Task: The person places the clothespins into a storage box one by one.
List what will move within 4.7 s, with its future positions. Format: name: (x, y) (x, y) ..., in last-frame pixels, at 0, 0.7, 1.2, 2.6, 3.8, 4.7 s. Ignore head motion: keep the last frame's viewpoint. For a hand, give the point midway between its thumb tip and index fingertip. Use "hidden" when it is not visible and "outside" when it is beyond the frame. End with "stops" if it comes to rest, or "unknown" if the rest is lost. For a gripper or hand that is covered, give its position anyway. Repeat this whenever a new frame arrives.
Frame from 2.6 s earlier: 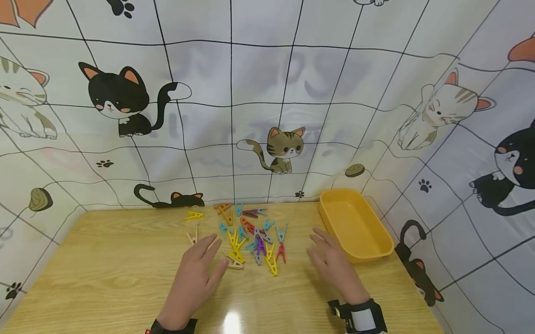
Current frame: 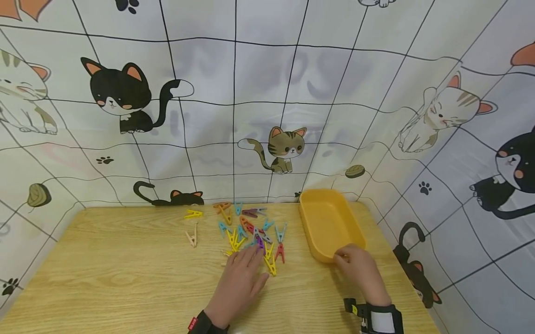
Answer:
orange plastic storage box: (331, 225) (312, 229) stops
right hand: (338, 258) (319, 265) (345, 245) (351, 253) unknown

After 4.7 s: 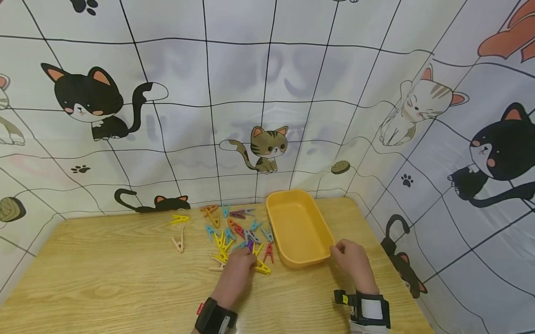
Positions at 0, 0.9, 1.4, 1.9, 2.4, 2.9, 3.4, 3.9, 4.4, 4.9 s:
yellow clothespin: (262, 268) (280, 250) (289, 246) (289, 244) stops
left hand: (257, 267) (276, 253) (287, 247) (288, 247) (274, 249) (250, 245) (243, 249) (240, 254) stops

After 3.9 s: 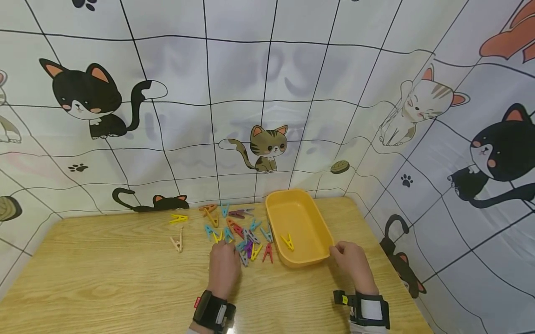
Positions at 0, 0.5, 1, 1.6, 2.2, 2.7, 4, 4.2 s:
light blue clothespin: (241, 247) (241, 246) (241, 243) (252, 239) (277, 243) (287, 250) (298, 257) (298, 257)
left hand: (239, 254) (238, 255) (237, 254) (251, 249) (276, 251) (285, 255) (252, 246) (249, 244)

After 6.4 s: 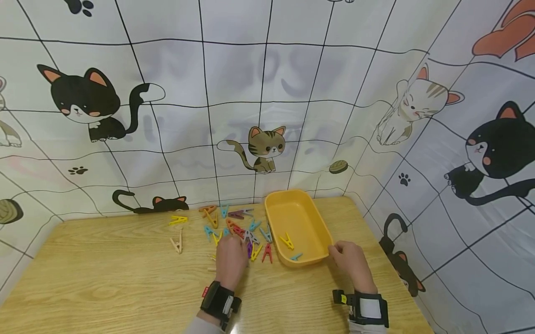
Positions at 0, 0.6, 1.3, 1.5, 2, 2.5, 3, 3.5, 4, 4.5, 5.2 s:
gray clothespin: (252, 238) (267, 234) (284, 247) (286, 250) stops
purple clothespin: (249, 249) (249, 249) (249, 249) (249, 249) (249, 249) (249, 249) (249, 249) (249, 247) (249, 245) (252, 239) (277, 238)
left hand: (245, 248) (265, 248) (281, 252) (282, 251) (266, 247) (247, 246) (247, 252) (247, 251) (244, 249) (248, 244) (276, 242)

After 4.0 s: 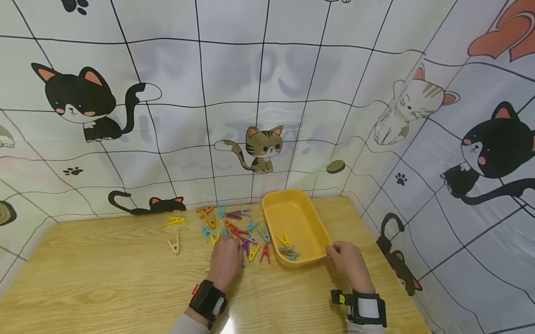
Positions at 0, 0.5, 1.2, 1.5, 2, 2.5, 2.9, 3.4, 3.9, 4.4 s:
purple clothespin: (247, 245) (249, 240) (275, 238) (280, 244) (288, 251) stops
left hand: (242, 250) (245, 244) (273, 242) (279, 242) (272, 242) (245, 242) (226, 244) (220, 247) (219, 254) (219, 255)

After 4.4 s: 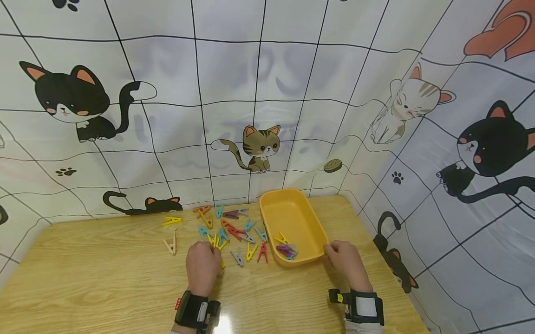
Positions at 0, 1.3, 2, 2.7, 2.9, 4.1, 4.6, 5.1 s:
yellow clothespin: (222, 264) hidden hidden (278, 245) stops
left hand: (217, 255) (270, 239) (290, 240) (269, 242) (258, 241) (233, 253) (232, 256) (236, 256)

